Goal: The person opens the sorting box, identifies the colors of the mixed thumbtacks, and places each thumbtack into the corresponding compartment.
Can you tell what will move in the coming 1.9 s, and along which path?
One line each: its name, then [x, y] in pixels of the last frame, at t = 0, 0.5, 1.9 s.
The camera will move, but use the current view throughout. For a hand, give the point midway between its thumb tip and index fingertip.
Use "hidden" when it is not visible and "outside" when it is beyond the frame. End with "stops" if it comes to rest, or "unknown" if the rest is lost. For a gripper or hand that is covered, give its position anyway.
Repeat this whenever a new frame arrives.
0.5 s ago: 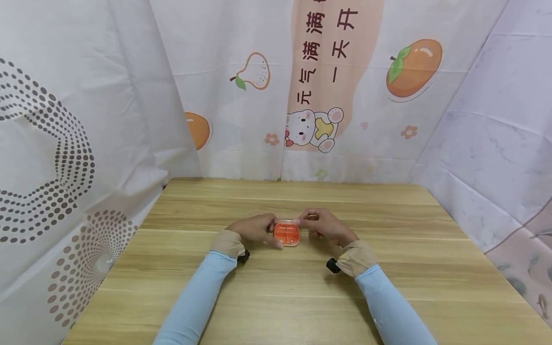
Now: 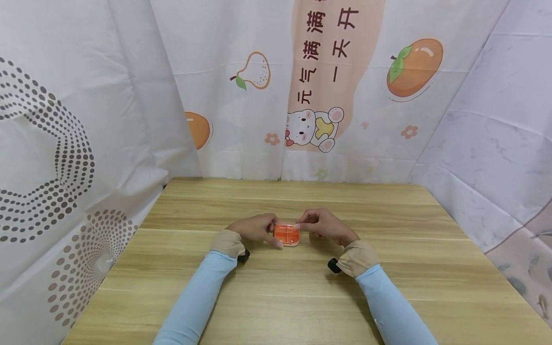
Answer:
right hand: [302, 227] [302, 231] [301, 238]

